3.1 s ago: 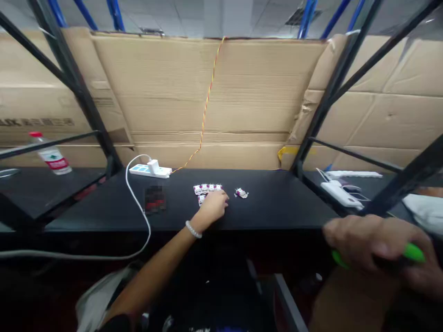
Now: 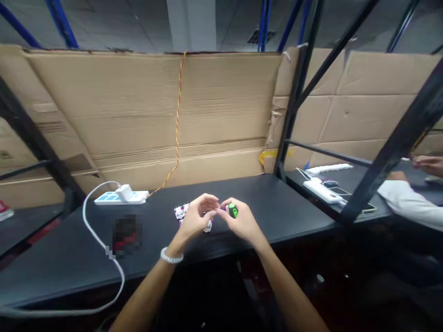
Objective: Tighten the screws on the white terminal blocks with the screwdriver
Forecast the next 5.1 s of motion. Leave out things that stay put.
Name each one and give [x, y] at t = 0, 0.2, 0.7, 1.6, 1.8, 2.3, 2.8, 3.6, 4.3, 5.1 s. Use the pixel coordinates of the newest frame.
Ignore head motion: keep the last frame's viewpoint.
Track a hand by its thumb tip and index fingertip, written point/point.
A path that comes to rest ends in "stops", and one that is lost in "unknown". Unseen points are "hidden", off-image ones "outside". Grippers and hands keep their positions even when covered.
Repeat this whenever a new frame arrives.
green and black screwdriver: [233, 211] [232, 213] [230, 218] [221, 225] [221, 223] [218, 224] [220, 226] [223, 228] [223, 228] [241, 207]
white and purple terminal block: [208, 226] [208, 226] [208, 226] [208, 226] [208, 226] [208, 224] [208, 225] [209, 229] [210, 229] [216, 233]
left hand: [220, 212]/[218, 203] [217, 212]/[216, 201] [214, 215]/[214, 205] [196, 226]/[206, 226] [200, 224]/[207, 227] [203, 226]/[207, 230] [203, 226]/[210, 226] [204, 232]/[210, 233] [204, 232]/[209, 232] [212, 238]/[217, 238]
right hand: [218, 210]/[220, 211] [217, 212]/[219, 212] [215, 215]/[216, 219] [205, 224]/[206, 227] [207, 223]/[207, 227] [209, 226]/[209, 230] [214, 230]/[207, 221] [220, 235]/[207, 225] [220, 235]/[207, 226] [240, 205]/[237, 187]

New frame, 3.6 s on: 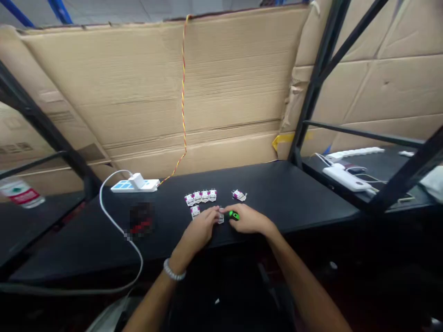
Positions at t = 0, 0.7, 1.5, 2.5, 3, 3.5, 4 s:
green and black screwdriver: [234, 216] [234, 216] [255, 195] [241, 196] [238, 198] stops
white and purple terminal block: [220, 217] [221, 217] [228, 221] stops
left hand: [215, 219]/[221, 220] [214, 219]/[220, 220] [223, 225]/[229, 226] stops
right hand: [232, 222]/[218, 213] [232, 223]/[218, 213] [254, 193]/[251, 174] [238, 196]/[238, 173] [235, 198]/[237, 172] [240, 195]/[242, 167] [239, 199]/[240, 170]

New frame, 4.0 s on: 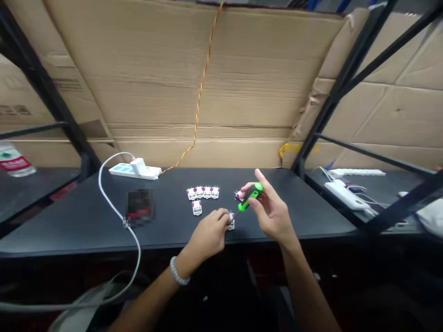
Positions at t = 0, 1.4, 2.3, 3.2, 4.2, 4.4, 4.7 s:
green and black screwdriver: [248, 199] [236, 201] [233, 198] [238, 199] stops
right hand: [249, 200]/[256, 171] [230, 198]/[229, 180] [235, 197]/[225, 175] [233, 198]/[231, 180] [234, 197]/[233, 179] [242, 195]/[234, 172] [237, 198]/[231, 173]

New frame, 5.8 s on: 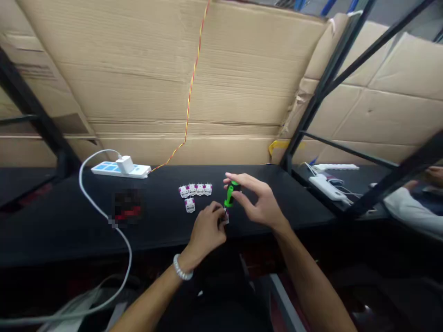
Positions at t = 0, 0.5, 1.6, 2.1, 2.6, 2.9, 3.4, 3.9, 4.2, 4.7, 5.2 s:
green and black screwdriver: [230, 196] [230, 196] [282, 189] [281, 191] [285, 192] [283, 193] [278, 195] [274, 195] [271, 197] [258, 195] [245, 195]
white and purple terminal block: [226, 218] [225, 218] [215, 217] stops
left hand: [220, 223]/[226, 223] [218, 224]/[225, 224] [225, 197]/[228, 199] [222, 197]/[231, 199] [215, 199]/[223, 205] [215, 210]/[219, 214] [211, 216]/[216, 223] [215, 219]/[218, 226] [213, 218]/[219, 226] [216, 217]/[218, 220] [216, 219]/[221, 216]
right hand: [233, 192]/[223, 176] [229, 193]/[223, 182] [288, 184]/[293, 172] [287, 186]/[291, 174] [291, 187]/[296, 174] [287, 188]/[292, 175] [282, 190]/[286, 177] [277, 192]/[279, 179] [274, 194]/[276, 180] [261, 194]/[264, 177] [247, 194]/[249, 176]

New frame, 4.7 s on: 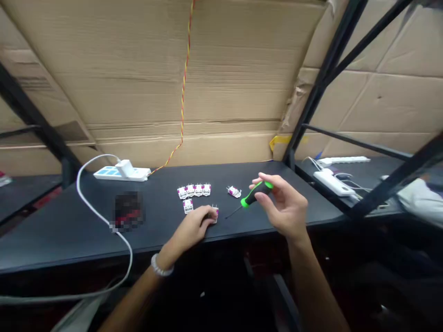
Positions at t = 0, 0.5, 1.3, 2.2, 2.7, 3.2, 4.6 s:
green and black screwdriver: [252, 196] [238, 196] [229, 195] [223, 195] [217, 194] stops
right hand: [256, 194]/[258, 176] [241, 194]/[242, 176] [232, 192]/[228, 173] [217, 192]/[215, 174] [205, 198]/[203, 181] [214, 190]/[205, 168] [215, 193]/[208, 175]

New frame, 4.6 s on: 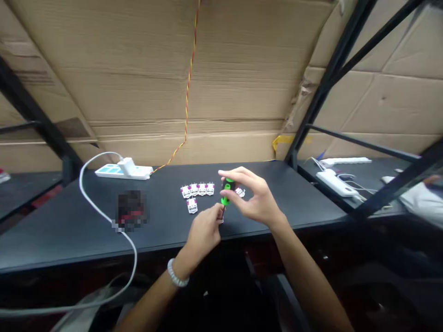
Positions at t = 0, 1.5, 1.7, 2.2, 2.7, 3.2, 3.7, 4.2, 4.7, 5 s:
left hand: [216, 221]/[224, 218] [215, 222]/[225, 211] [215, 222]/[225, 212] [215, 223]/[225, 213] [215, 223]/[225, 212] [215, 224]/[224, 218] [215, 224]/[227, 209] stops

